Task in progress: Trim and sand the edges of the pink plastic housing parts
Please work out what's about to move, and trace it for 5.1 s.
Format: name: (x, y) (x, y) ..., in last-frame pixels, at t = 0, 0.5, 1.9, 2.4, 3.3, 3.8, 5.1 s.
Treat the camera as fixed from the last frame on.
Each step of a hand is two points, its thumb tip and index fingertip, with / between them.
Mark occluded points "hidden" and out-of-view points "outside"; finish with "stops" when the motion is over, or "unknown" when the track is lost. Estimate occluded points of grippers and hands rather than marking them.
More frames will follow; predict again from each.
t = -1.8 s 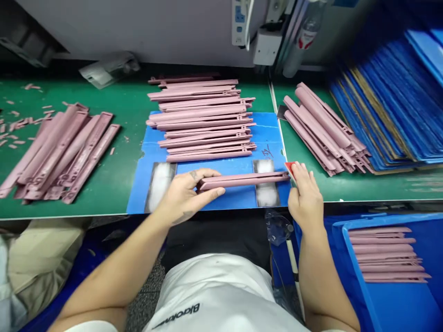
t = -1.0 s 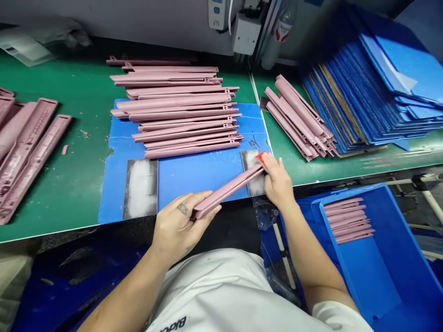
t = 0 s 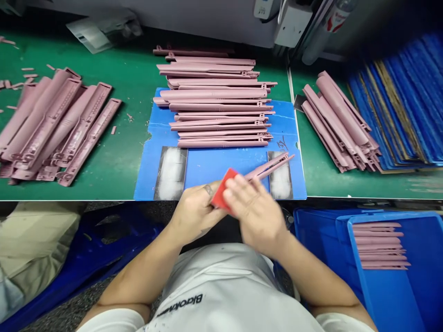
red sanding pad: (224, 190) (290, 153) (312, 152) (319, 152) (229, 203) (291, 171) (237, 180)
pink plastic housing part: (252, 177) (249, 182) hidden hidden (218, 97) stops
pink plastic housing part: (328, 116) (328, 116) (328, 116) (330, 132) (260, 189) (250, 198) (248, 185)
left hand: (234, 198)/(236, 187) (229, 199)/(230, 185) (277, 109)/(284, 91) (305, 107)/(305, 107) (232, 210)/(235, 203) (230, 212)/(232, 198) (224, 204)/(227, 192)
right hand: (254, 197)/(241, 174) (289, 172)/(279, 150) (313, 171)/(318, 145) (318, 172)/(328, 147) (259, 214)/(247, 190) (285, 195)/(275, 167) (262, 195)/(247, 171)

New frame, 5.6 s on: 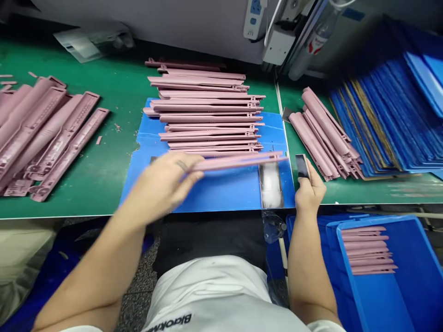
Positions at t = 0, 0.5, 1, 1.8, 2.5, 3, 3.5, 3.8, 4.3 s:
red sanding pad: (302, 168) (301, 158) (312, 147) (334, 126) (240, 184) (215, 205) (259, 176) (195, 205) (232, 176)
pink plastic housing part: (235, 161) (219, 126) (204, 122) stops
pink plastic housing part: hidden hidden (312, 150) (248, 175) (224, 204) (230, 210) (214, 192) (221, 197) (211, 198)
pile of pink housing parts: (324, 136) (324, 136) (317, 140) (302, 147) (309, 148) stops
left hand: (202, 172)/(204, 160) (224, 135)/(219, 116) (307, 138)/(307, 137) (233, 179)/(240, 168) (199, 221)/(202, 205) (201, 234)/(206, 226) (189, 207)/(194, 191) (196, 224)/(201, 210) (192, 218)/(194, 203)
right hand: (298, 178)/(301, 158) (308, 166)/(306, 144) unknown

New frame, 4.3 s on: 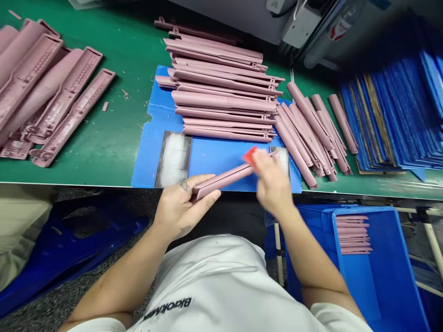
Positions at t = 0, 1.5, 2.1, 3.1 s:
red sanding pad: (251, 157) (330, 178) (298, 173) (281, 164)
pink plastic housing part: (296, 151) (307, 158) (251, 176) (241, 180)
left hand: (214, 193)/(214, 179) (307, 145)/(307, 146) (228, 184)/(229, 171) (212, 197)/(215, 183)
right hand: (263, 182)/(251, 155) (323, 184)/(336, 169) (302, 187)/(305, 164) (285, 181)/(281, 158)

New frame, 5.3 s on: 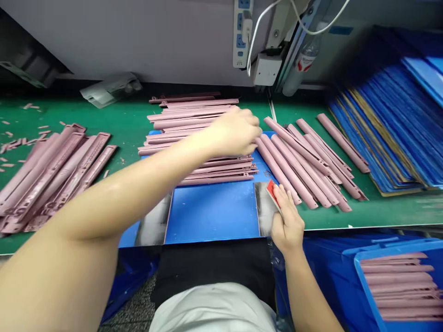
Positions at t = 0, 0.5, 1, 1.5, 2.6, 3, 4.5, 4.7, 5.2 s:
red sanding pad: (273, 193) (325, 208) (285, 211) (249, 199) (233, 206) (241, 196) (166, 249) (242, 198) (297, 192)
pink plastic housing part: (277, 170) (298, 188) (228, 214) (180, 242) (177, 245) (188, 238) (182, 243) (190, 236) (178, 134)
left hand: (250, 140)/(249, 136) (287, 177)/(290, 170) (195, 233)/(207, 216) (157, 270)/(159, 244) (145, 269)/(147, 249) (153, 274)/(160, 247) (140, 285)/(150, 264) (149, 273)/(159, 251) (134, 152)/(141, 135)
right hand: (280, 211)/(275, 188) (322, 220)/(332, 198) (289, 226)/(285, 200) (258, 212)/(248, 189) (249, 218)/(232, 196) (249, 211)/(238, 187) (199, 254)/(156, 241) (252, 209)/(239, 190) (297, 201)/(301, 185)

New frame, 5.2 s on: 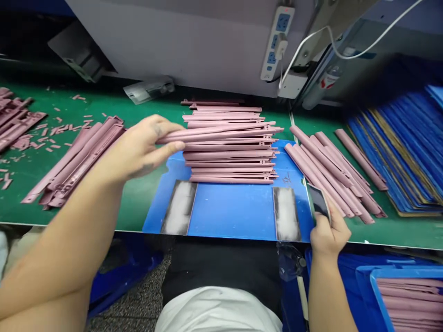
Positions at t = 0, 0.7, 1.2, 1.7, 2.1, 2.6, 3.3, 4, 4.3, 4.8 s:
red sanding pad: (318, 201) (352, 225) (320, 231) (293, 210) (261, 212) (293, 194) (228, 232) (240, 226) (318, 196) (324, 200)
pink plastic housing part: (218, 135) (227, 154) stops
pink plastic housing part: (311, 177) (320, 184) (322, 196) (263, 216) (263, 219) (255, 205) (255, 221) (258, 221) (259, 209) (234, 112)
left hand: (184, 146)/(186, 132) (302, 156)/(298, 159) (291, 177)/(291, 172) (253, 231)/(249, 217) (250, 238)/(248, 225) (235, 215)/(233, 204) (233, 244)/(238, 232) (239, 250)/(244, 239) (230, 227)/(230, 212) (213, 119)/(206, 111)
right hand: (318, 209)/(323, 195) (345, 229)/(352, 209) (320, 242)/(317, 221) (289, 225)/(286, 199) (281, 232)/(268, 207) (300, 209)/(292, 185) (261, 233)/(240, 213) (266, 235)/(247, 216) (316, 203)/(311, 184) (323, 206)/(323, 188)

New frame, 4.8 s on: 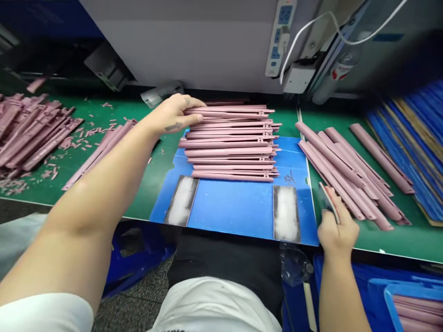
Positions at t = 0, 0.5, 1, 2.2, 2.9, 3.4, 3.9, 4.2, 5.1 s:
red sanding pad: (329, 201) (333, 204) (338, 214) (302, 197) (255, 196) (296, 188) (311, 198) (314, 199) (319, 217)
pink plastic housing part: (330, 154) (331, 151) hidden (245, 219) (225, 218) (236, 205) (222, 135) (227, 141) (227, 141)
pink plastic housing part: hidden hidden hidden (323, 175) (323, 175) (323, 175) (323, 175) (323, 175) (265, 208)
left hand: (210, 117)/(206, 110) (292, 131)/(300, 127) unknown
right hand: (327, 208)/(328, 188) (330, 211)/(328, 187) (336, 225)/(338, 203) (304, 215)/(293, 189) (265, 220)/(247, 192) (302, 203)/(294, 179) (312, 207)/(309, 184) (314, 209)/(312, 184) (323, 232)/(323, 204)

